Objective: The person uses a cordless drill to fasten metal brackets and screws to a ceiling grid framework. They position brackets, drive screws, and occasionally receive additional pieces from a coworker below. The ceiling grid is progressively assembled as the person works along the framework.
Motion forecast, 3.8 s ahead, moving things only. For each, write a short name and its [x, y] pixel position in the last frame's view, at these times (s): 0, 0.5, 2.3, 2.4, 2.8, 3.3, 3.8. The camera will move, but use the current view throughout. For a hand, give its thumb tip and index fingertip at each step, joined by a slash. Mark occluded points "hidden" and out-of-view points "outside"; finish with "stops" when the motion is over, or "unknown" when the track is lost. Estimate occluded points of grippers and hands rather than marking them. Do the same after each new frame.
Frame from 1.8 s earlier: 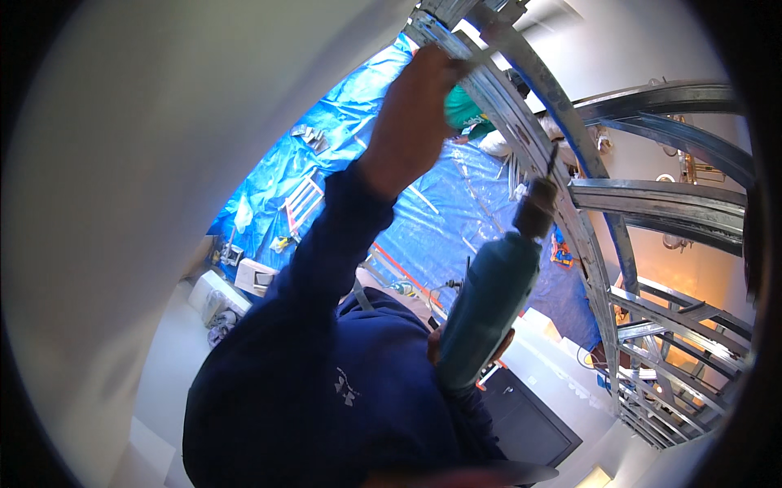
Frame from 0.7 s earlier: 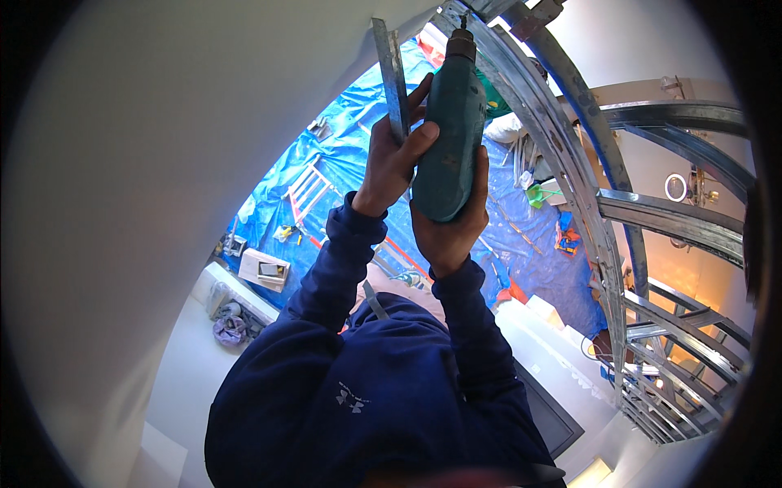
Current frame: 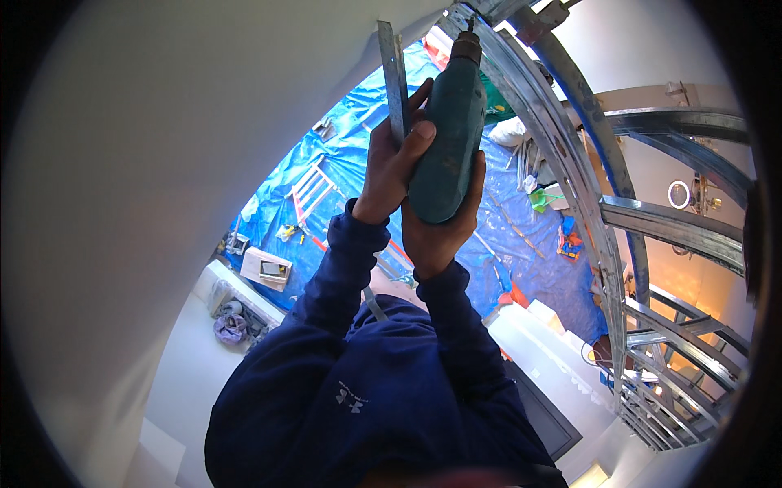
teal power drill: [448, 134] [443, 130] [429, 125] stops
short metal angle bracket: [395, 88] [372, 134] [359, 128] stops
left hand: [432, 127]/[431, 91] [417, 201]/[403, 115] [401, 190]/[392, 110] stops
right hand: [406, 189]/[482, 153] [383, 182]/[470, 151] [372, 180]/[458, 141] stops

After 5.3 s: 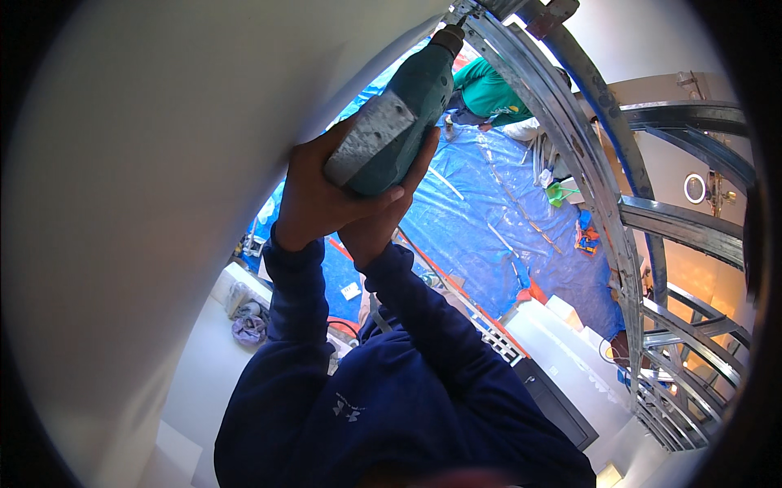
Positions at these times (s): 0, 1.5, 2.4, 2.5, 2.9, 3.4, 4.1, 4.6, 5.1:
teal power drill: [412, 104] [413, 97] [418, 97] [412, 95] [410, 93] [410, 93] [409, 105] [419, 121] [479, 273]
short metal angle bracket: [369, 139] [371, 144] [399, 178] [393, 175] [388, 181] [382, 176] [374, 179] [380, 192] [446, 79]
left hand: [398, 199]/[372, 112] [395, 196]/[371, 113] [392, 200]/[386, 107] [388, 201]/[380, 108] [377, 203]/[376, 109] [378, 202]/[377, 108] [381, 206]/[372, 114] [394, 222]/[374, 138] [473, 64]/[459, 52]

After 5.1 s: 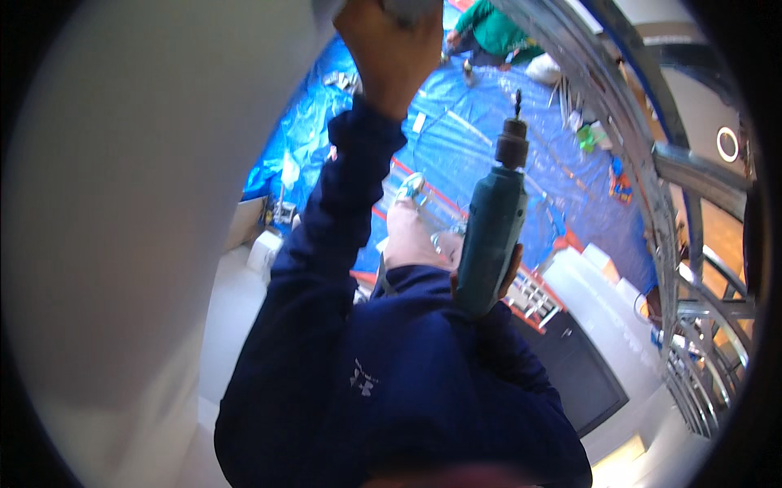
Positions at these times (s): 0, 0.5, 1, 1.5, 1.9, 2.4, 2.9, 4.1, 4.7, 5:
teal power drill: [494, 228] [494, 271] [487, 270] [506, 277] [514, 276] [526, 280] [523, 281] [517, 292] stops
short metal angle bracket: [406, 10] outside outside outside outside outside outside outside [397, 48] [379, 119]
left hand: outside outside outside outside outside outside outside outside [415, 38]/[404, 33] [402, 130]/[398, 131]
right hand: [468, 273]/[511, 237] [507, 301]/[497, 272] [491, 305]/[494, 273] [526, 298]/[499, 284] [509, 319]/[535, 278] [521, 324]/[546, 284] [514, 328]/[542, 291] [499, 332]/[531, 301] [507, 332]/[536, 301] [509, 334]/[535, 299]

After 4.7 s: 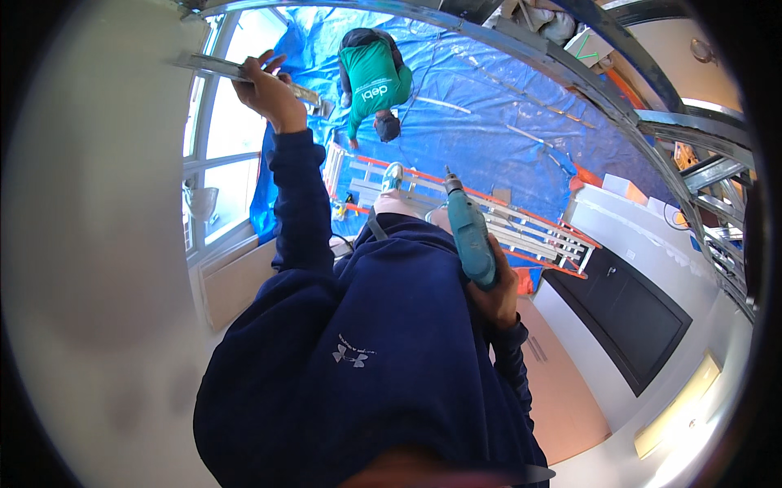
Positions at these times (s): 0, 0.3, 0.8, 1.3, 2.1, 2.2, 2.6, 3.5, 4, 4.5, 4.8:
teal power drill: [469, 235] [473, 234] [476, 242] [473, 252] [474, 244] [477, 241] [479, 243] [479, 254] [477, 254] [473, 252] [473, 249]
short metal angle bracket: [246, 76] [278, 129] [397, 137] [372, 110] [353, 82] [354, 86] [342, 85] [332, 86] [333, 74] [337, 64] [344, 65]
left hand: [249, 63]/[248, 62] [299, 129]/[300, 131] [398, 156]/[392, 158] [389, 125]/[384, 127] [368, 101]/[364, 104] [368, 104]/[365, 107] [357, 98]/[354, 102] [348, 81]/[347, 86] [345, 69]/[345, 73] [369, 68]/[369, 71] [388, 72]/[390, 74]
right hand: [475, 276]/[493, 232] [481, 278]/[494, 231] [476, 281]/[494, 237] [466, 282]/[487, 248] [472, 278]/[490, 240] [475, 274]/[491, 235] [476, 276]/[494, 238] [472, 271]/[492, 247] [469, 270]/[490, 248] stops

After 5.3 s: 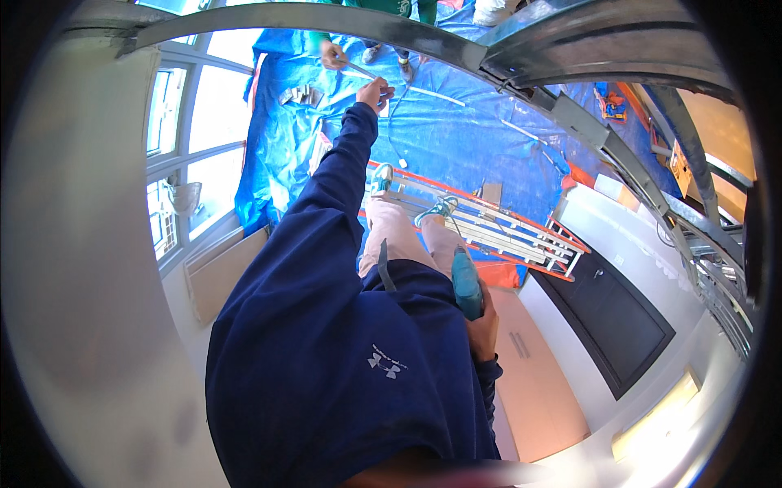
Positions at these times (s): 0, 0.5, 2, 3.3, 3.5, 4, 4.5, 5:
teal power drill: [466, 283] [466, 284] [494, 274] [613, 308] [646, 313] [662, 294] [675, 304] [685, 287]
long curved notched metal track: [579, 122] [579, 122] [640, 171] [664, 215] [652, 221] [619, 230] stops
left hand: [383, 80]/[386, 82] [395, 77]/[393, 80] [617, 166]/[613, 138] [569, 252]/[545, 238] [565, 259]/[543, 241] [525, 275]/[530, 260] [499, 271]/[508, 256] [530, 297]/[522, 285]
right hand: [456, 304]/[481, 278] [455, 305]/[481, 279] [484, 294]/[508, 265] [603, 307]/[606, 305] [654, 312]/[648, 308] [671, 311]/[669, 294] [685, 305]/[681, 298] [695, 284]/[692, 280]

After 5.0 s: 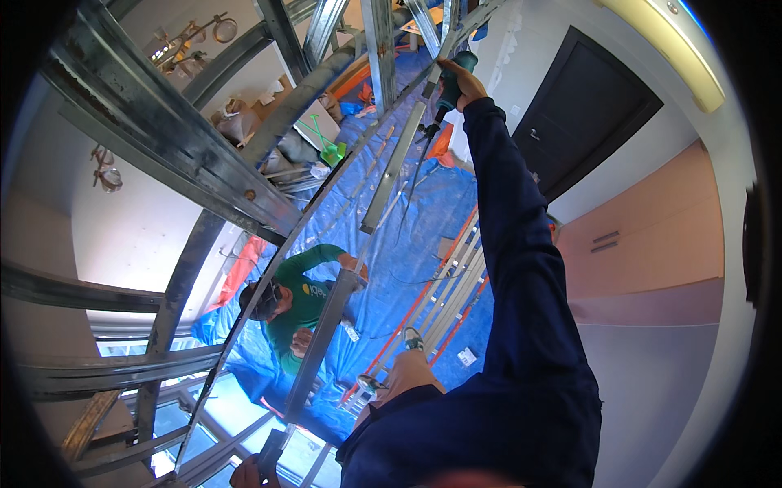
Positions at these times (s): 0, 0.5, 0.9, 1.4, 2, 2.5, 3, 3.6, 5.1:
teal power drill: [453, 77] [474, 84] [527, 107] [536, 96] [524, 164] [499, 230] [479, 269] [466, 302] [474, 352]
long curved notched metal track: [367, 238] [378, 241] [439, 235] [430, 200] [418, 282] [384, 271] [388, 309] [395, 328] [313, 346]
left hand: [270, 464]/[265, 464] [274, 468]/[265, 467] [281, 461]/[274, 458] [264, 432]/[253, 429] [279, 467]/[270, 469] [193, 481]/[183, 479] [169, 487]/[148, 482] [176, 477]/[155, 471] [262, 418]/[257, 411]
right hand: [440, 58]/[440, 65] [464, 66]/[460, 71] [529, 87]/[520, 88] [531, 77]/[526, 81] [532, 148]/[524, 150] [512, 217]/[501, 215] [489, 256]/[477, 254] [468, 295]/[465, 294] [475, 351]/[468, 355]

